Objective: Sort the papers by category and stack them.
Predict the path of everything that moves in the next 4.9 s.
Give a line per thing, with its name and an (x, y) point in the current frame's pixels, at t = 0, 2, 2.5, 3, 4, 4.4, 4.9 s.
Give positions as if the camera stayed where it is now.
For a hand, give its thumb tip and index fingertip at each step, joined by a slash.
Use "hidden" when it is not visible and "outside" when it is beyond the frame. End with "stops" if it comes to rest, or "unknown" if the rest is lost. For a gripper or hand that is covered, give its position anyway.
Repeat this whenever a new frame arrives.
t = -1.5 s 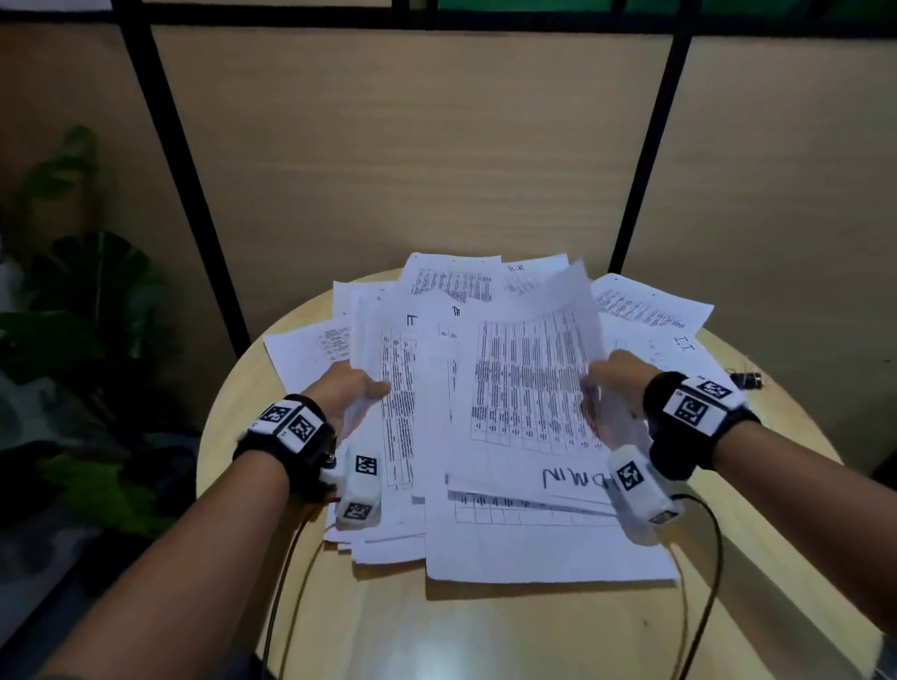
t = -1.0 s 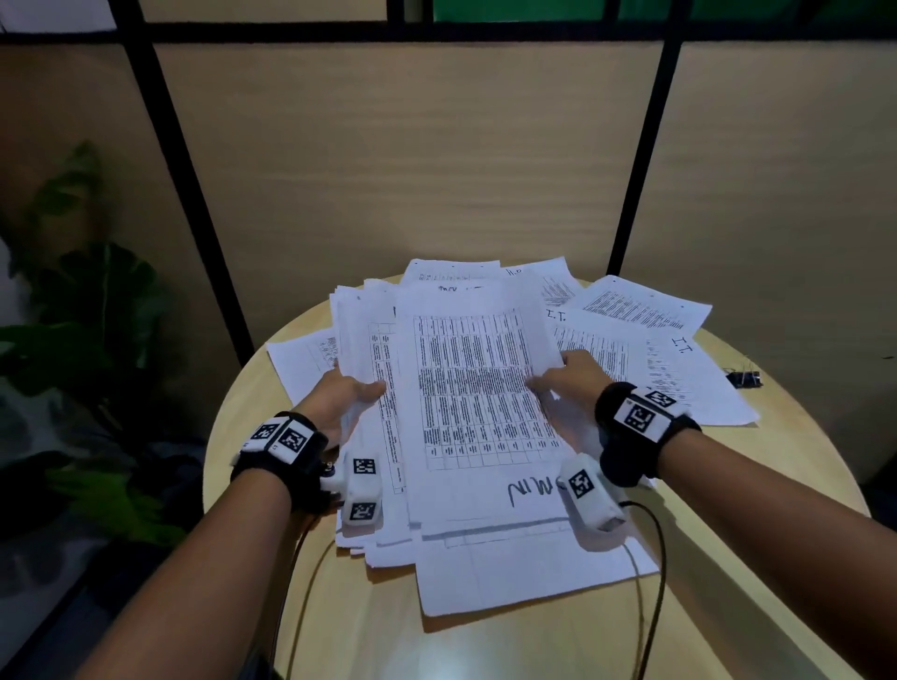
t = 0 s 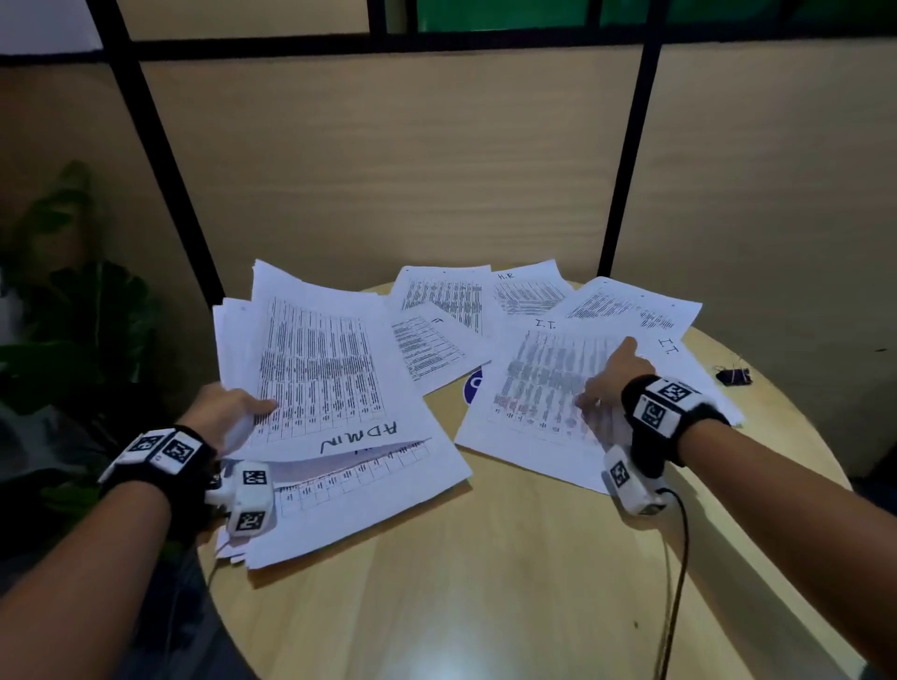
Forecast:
stack of printed papers: (329, 414) (313, 447) (318, 514) (299, 416) (313, 407) (332, 411) (331, 417)
printed sheets marked I.T.: (549, 386) hidden (399, 245) (444, 324) (461, 376) (515, 419) (514, 374)
left hand: (283, 400)/(262, 396) (270, 412)/(261, 400) (265, 394)/(254, 401) (278, 403)/(259, 419) (281, 405)/(258, 407) stops

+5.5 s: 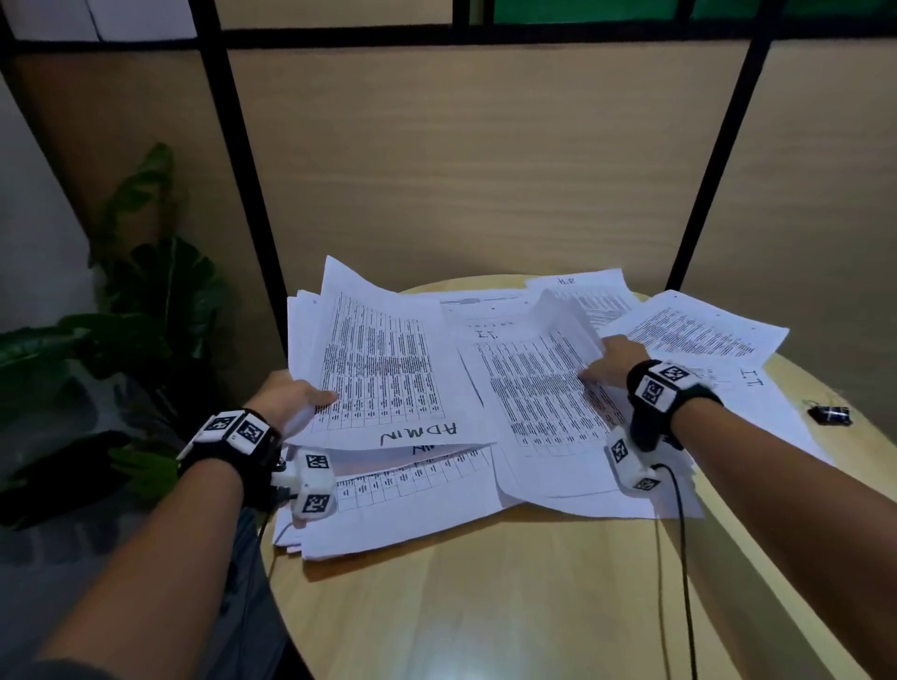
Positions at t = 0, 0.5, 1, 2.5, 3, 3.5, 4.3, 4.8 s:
stack of printed papers: (390, 414) (385, 420) (366, 436) (388, 414) (396, 346) (402, 351) (382, 356) (378, 360)
printed sheets marked I.T.: (544, 393) (521, 254) (442, 345) hidden hidden hidden hidden hidden
printed sheets marked I.T. and H.R.: (743, 407) (743, 407) (743, 407) (655, 406) (644, 363) (636, 353) (498, 285) (464, 279)
left hand: (341, 396)/(317, 395) (347, 398)/(323, 388) (336, 370)/(326, 374) (336, 398)/(330, 391) (350, 326)/(348, 304) (361, 349)/(347, 351) (339, 352)/(325, 351) (329, 353)/(317, 353)
right hand: (577, 373)/(595, 365) (574, 229)/(593, 198) (489, 323)/(500, 303) (639, 382)/(653, 367) (627, 343)/(627, 337) (623, 347)/(618, 339) (513, 284)/(513, 285) (491, 280)/(487, 286)

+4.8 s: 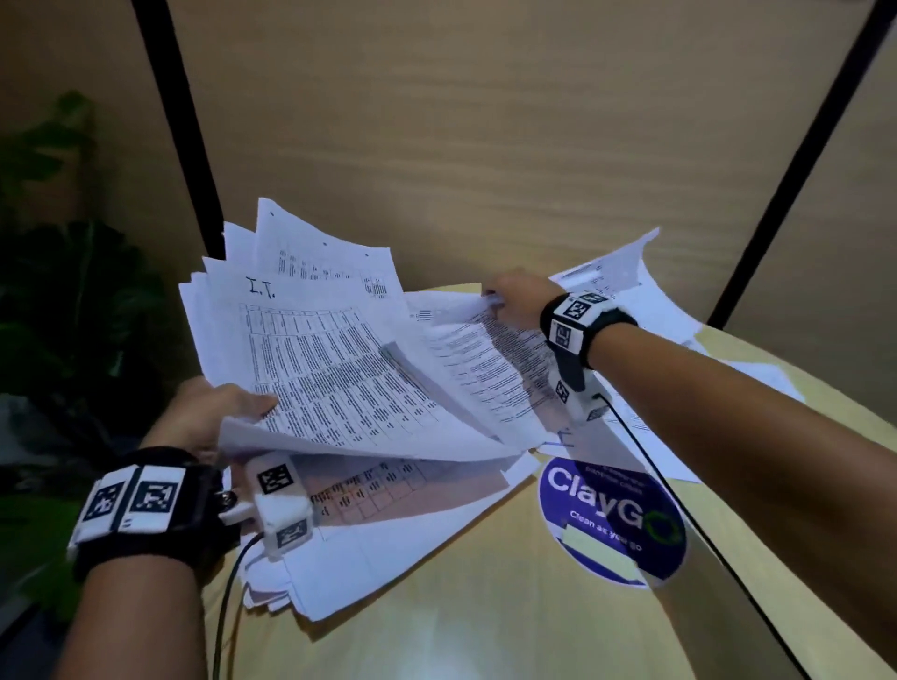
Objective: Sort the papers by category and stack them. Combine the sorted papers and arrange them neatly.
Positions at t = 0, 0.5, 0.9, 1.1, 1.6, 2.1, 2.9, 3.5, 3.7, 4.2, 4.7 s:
stack of printed papers: (343, 407) (337, 396) (336, 400) (345, 401) (387, 407) (388, 406) (397, 402) (447, 170) (522, 206) (706, 166) (730, 209)
printed sheets marked I.T. and H.R.: (493, 367) (619, 211) (684, 345) (644, 418) (611, 365) (616, 384) (641, 388) outside (767, 251) hidden hidden
left hand: (271, 399)/(256, 395) (273, 407)/(274, 406) (270, 406)/(264, 408) (271, 406)/(265, 409) (322, 392)/(312, 393) (325, 399)/(314, 396) (334, 386)/(326, 373) (378, 183)/(370, 158) (472, 213)/(486, 174) (550, 209)/(582, 210) (733, 198)/(591, 142)
right hand: (502, 302)/(496, 309) (706, 160)/(707, 170) (691, 266)/(735, 266) (653, 356)/(667, 357) (660, 326)/(665, 312) (652, 364)/(687, 364) (688, 372)/(689, 367) outside (766, 217)/(764, 219) (804, 179)/(831, 171) (793, 203)/(830, 187)

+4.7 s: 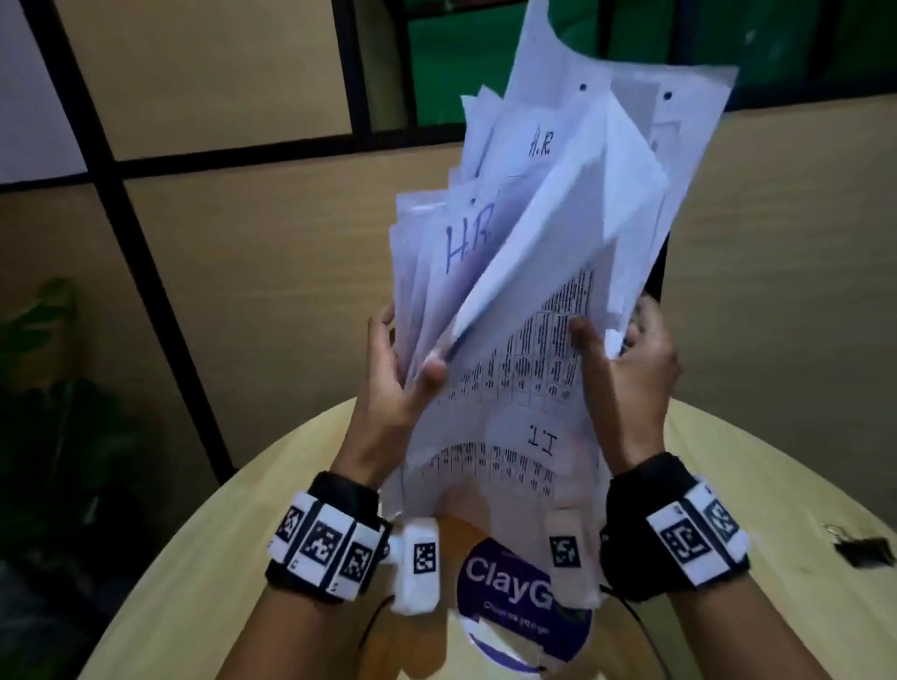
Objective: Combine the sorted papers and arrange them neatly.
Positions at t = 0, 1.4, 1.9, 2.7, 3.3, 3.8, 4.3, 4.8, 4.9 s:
stack of printed papers: (519, 329) (476, 369) (485, 362) (487, 366) (484, 379) (480, 374) (481, 360) (475, 381) (479, 371)
left hand: (458, 351)/(413, 294) (394, 283)/(361, 259) (365, 167)/(363, 227) (367, 198)/(356, 241) (387, 200)/(369, 223) (424, 188)/(401, 222) (457, 281)/(425, 275) (348, 359)/(339, 344) (351, 363)/(347, 357)
right hand: (576, 312)/(605, 293) (509, 388)/(515, 336) (516, 383)/(523, 337) (511, 376)/(521, 336) (515, 381)/(515, 348) (511, 395)/(519, 364) (507, 372)/(514, 357) (585, 362)/(584, 332) (591, 349)/(586, 324)

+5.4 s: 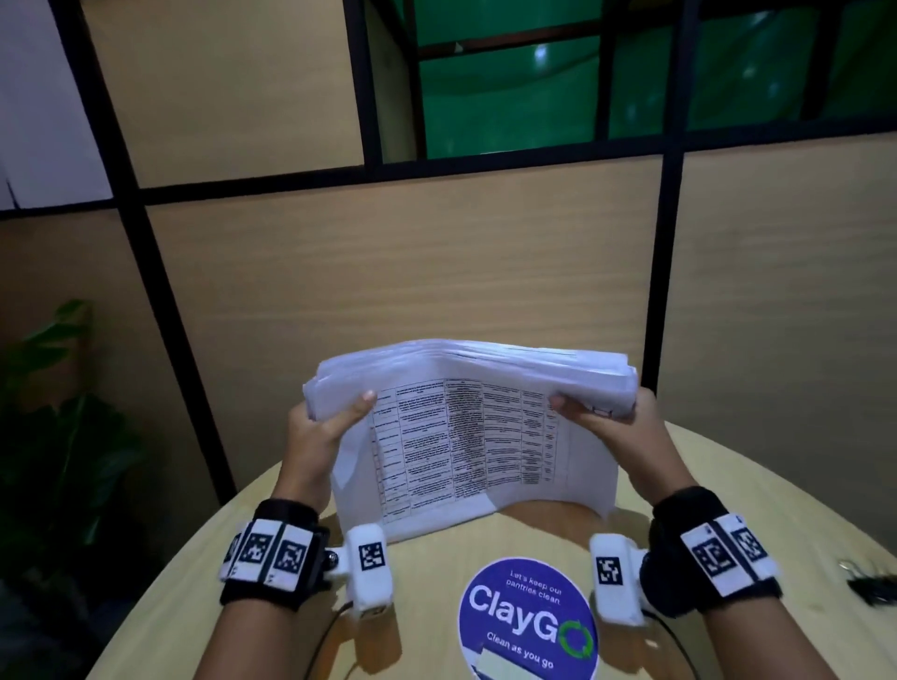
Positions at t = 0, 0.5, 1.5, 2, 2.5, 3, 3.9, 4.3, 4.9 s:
stack of printed papers: (469, 435) (479, 440) (469, 434) (463, 453) (467, 455) (466, 458) (469, 448) (465, 391) (465, 435)
left hand: (374, 392)/(365, 383) (352, 352)/(353, 385) (384, 392)/(364, 374) (364, 399)/(345, 374) (369, 409)/(362, 372) (369, 418)/(349, 369) (370, 428)/(341, 387) (362, 369)/(347, 345) (374, 420)/(365, 402)
right hand: (557, 406)/(561, 381) (575, 356)/(577, 381) (562, 403)/(568, 373) (553, 408)/(574, 355) (557, 401)/(582, 349) (570, 384)/(580, 361) (575, 384)/(606, 355) (580, 372)/(598, 335) (551, 419)/(556, 407)

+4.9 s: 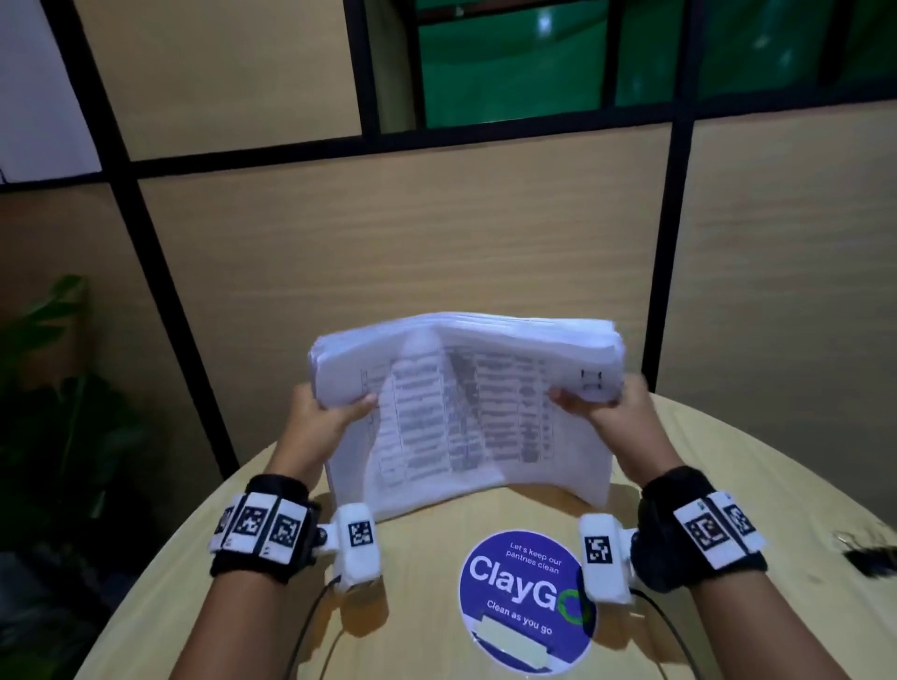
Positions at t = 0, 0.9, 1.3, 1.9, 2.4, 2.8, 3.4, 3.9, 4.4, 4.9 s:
stack of printed papers: (465, 409) (439, 381) (488, 345) (516, 441) (513, 451) (515, 456) (505, 445) (505, 450) (514, 441) outside
left hand: (374, 395)/(365, 377) (371, 343)/(366, 329) (431, 343)/(407, 313) (397, 189)/(377, 288) (404, 210)/(400, 285) (407, 225)/(383, 270) (462, 317)/(414, 297) (451, 339)/(417, 329) (463, 450)/(451, 421) (422, 663)/(392, 619)
right hand: (552, 393)/(558, 381) (563, 253)/(583, 211) (542, 284)/(550, 252) (567, 282)/(586, 308) (605, 209)/(584, 266) (610, 216)/(609, 264) (557, 327)/(575, 298) (554, 377)/(571, 340) (554, 427)/(563, 379) (872, 539)/(861, 505)

